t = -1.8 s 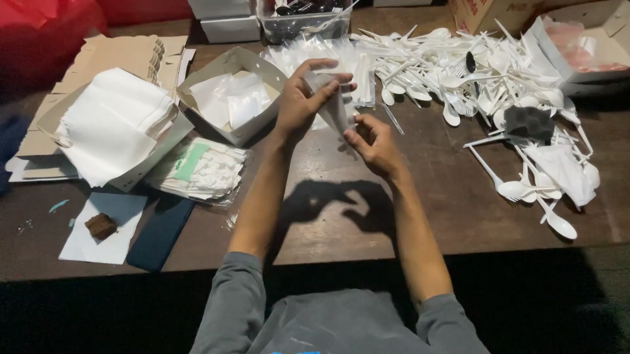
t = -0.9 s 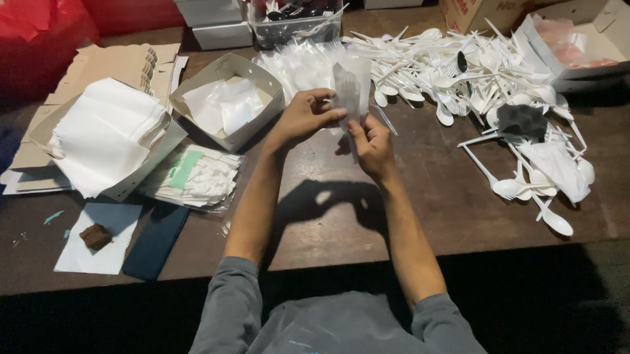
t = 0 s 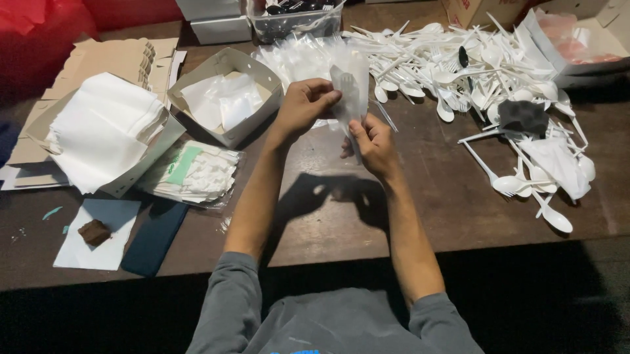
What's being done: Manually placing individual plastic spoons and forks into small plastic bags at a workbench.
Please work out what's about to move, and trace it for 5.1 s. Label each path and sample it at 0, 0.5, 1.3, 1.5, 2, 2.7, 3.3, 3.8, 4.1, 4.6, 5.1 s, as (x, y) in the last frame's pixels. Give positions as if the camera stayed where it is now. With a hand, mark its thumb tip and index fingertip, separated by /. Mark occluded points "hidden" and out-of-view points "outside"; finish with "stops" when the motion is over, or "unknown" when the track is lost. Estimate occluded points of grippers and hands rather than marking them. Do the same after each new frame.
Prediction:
clear plastic bag with cutlery and napkin: (349, 106) (344, 111) (324, 105) (322, 101) (318, 101) (375, 156) (381, 188) (375, 193) stops
left hand: (339, 92)/(339, 89) (338, 85)/(334, 84) (310, 64)/(305, 60) (291, 58)/(285, 54) (296, 62)/(290, 58) (372, 112)/(367, 101) (370, 147)/(368, 136) (268, 117)/(266, 109) (193, 154)/(193, 147) (200, 166)/(204, 159) (205, 167)/(209, 162)
right hand: (351, 120)/(348, 134) (344, 126)/(344, 140) (346, 129)/(342, 141) (333, 139)/(338, 129) (343, 139)/(343, 130) (370, 131)/(372, 132) (373, 168)/(383, 163) (324, 137)/(332, 130) (243, 183)/(243, 175) (220, 184)/(220, 174) (222, 180)/(225, 177)

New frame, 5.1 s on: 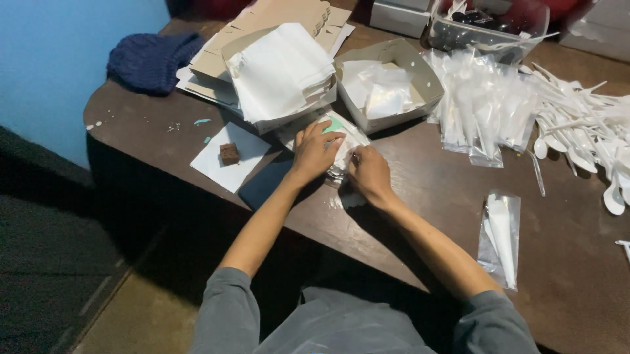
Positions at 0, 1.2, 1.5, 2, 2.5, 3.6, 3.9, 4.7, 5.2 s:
clear plastic bag with cutlery and napkin: (500, 240) (500, 240) (500, 240) (508, 241) (511, 229) (542, 209) (544, 208) (554, 213) (544, 218)
paper-wrapped toothpick: hidden (443, 195) (469, 201) (483, 184) (478, 180) (574, 160) (577, 159) hidden hidden
left hand: (340, 141)/(345, 137) (438, 176)/(448, 156) (472, 201)/(476, 192) (489, 190)/(489, 178) (478, 184)/(478, 167) (574, 168)/(570, 156) (575, 165)/(578, 158) (594, 169)/(598, 158) (592, 183)/(586, 181)
right hand: (350, 159)/(351, 157) (463, 191)/(456, 188) (500, 187)/(494, 184) (503, 239)/(518, 239) (503, 231)/(515, 232) (512, 218)/(530, 213) (514, 217)/(532, 214) (524, 217)/(540, 218) (524, 214)/(539, 212)

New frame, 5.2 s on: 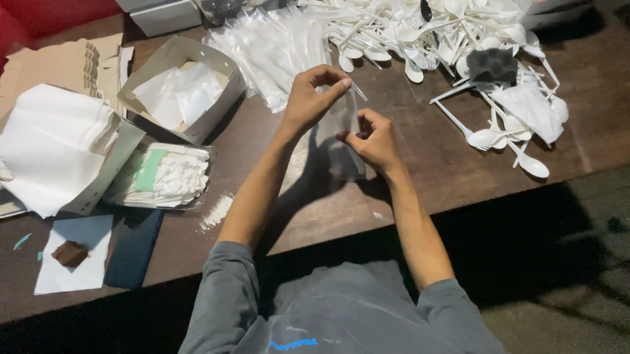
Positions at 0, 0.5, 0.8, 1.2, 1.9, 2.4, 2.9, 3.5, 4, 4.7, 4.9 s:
clear plastic bag with cutlery and napkin: (343, 130) (344, 129) (343, 125) (340, 127) (319, 105) (319, 102) (316, 104) (320, 104) (325, 86) (306, 81) (303, 80)
left hand: (350, 81)/(348, 82) (353, 93)/(347, 88) (353, 91)/(345, 61) (338, 71)/(338, 65) (326, 62)/(315, 45) (330, 68)/(319, 54) (321, 62)/(310, 52) (324, 64)/(315, 51) (324, 70)/(312, 47) (292, 49)/(282, 43) (285, 43)/(276, 40)
right hand: (337, 133)/(346, 124) (336, 133)/(347, 120) (339, 134)/(348, 122) (334, 118)/(346, 101) (328, 113)/(335, 125) (330, 117)/(337, 120) (325, 123)/(338, 127) (324, 111)/(326, 116) (327, 107)/(327, 106) (312, 137)/(320, 107) (318, 130)/(322, 114)

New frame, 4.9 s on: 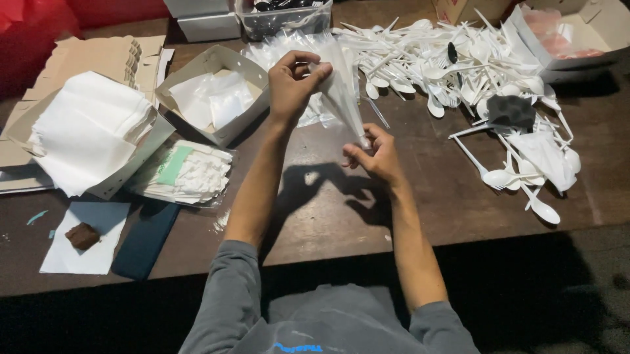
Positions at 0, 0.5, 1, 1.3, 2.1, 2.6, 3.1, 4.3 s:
clear plastic bag with cutlery and napkin: (342, 100) (334, 102) (334, 114) (324, 98) (330, 102) (322, 101) (314, 78) hidden
left hand: (328, 66)/(320, 62) (324, 66)/(316, 61) (352, 87)/(340, 47) (331, 64)/(318, 44) (343, 70)/(335, 59) (329, 67)/(321, 60) (293, 68)/(279, 60) (219, 76)/(219, 69)
right hand: (345, 148)/(350, 134) (360, 128)/(356, 125) (346, 108)/(345, 118) (342, 122)/(342, 141) (337, 105)/(340, 121) (337, 117)/(339, 128) (331, 82)/(334, 93) (228, 66)/(234, 63)

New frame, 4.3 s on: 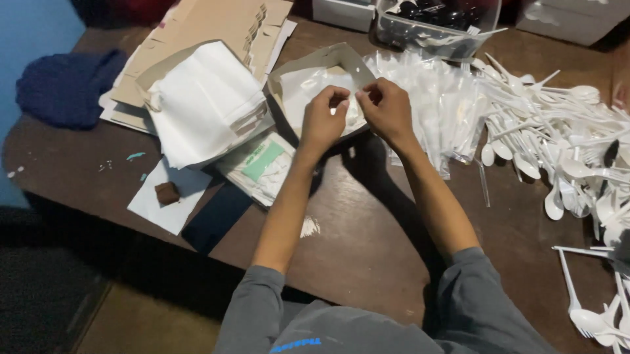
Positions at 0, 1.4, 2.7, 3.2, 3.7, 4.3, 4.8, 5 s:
empty clear plastic bag: (346, 106) (440, 137) (440, 195) (446, 201) stops
white plastic fork: (573, 295) (573, 295) (573, 295) (573, 295) (580, 304) (579, 257) (470, 264) (451, 256)
left hand: (346, 101)/(349, 93) (411, 123)/(397, 96) (403, 184)/(400, 181) (523, 221)/(524, 216) (577, 292)/(588, 294) (551, 246)/(565, 243) (471, 236)/(470, 229) (446, 232)/(448, 210)
right hand: (359, 94)/(366, 90) (477, 130)/(486, 124) (471, 214)/(468, 209) (575, 257)/(581, 256) outside outside (482, 229)/(486, 228) (446, 219)/(445, 215)

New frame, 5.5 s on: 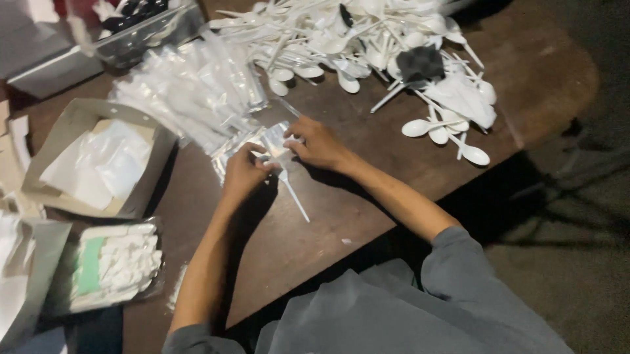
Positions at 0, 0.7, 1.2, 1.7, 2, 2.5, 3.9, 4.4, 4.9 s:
white plastic fork: (290, 190) (307, 188) (307, 188) (307, 188) (290, 202) (275, 200) hidden hidden hidden
white plastic spoon: (434, 125) (455, 118) (431, 112) (305, 176) (289, 190) (277, 187) (262, 194) stops
left hand: (274, 166)/(266, 155) (429, 140)/(428, 123) (399, 96)/(388, 89) (294, 148)/(288, 143) (284, 162)/(278, 157) (263, 147)/(257, 143) outside outside outside
right hand: (287, 143)/(287, 137) (454, 130)/(448, 118) (425, 119)/(426, 116) (299, 173)/(302, 167) (286, 187)/(291, 185) (270, 167)/(282, 164) outside outside outside

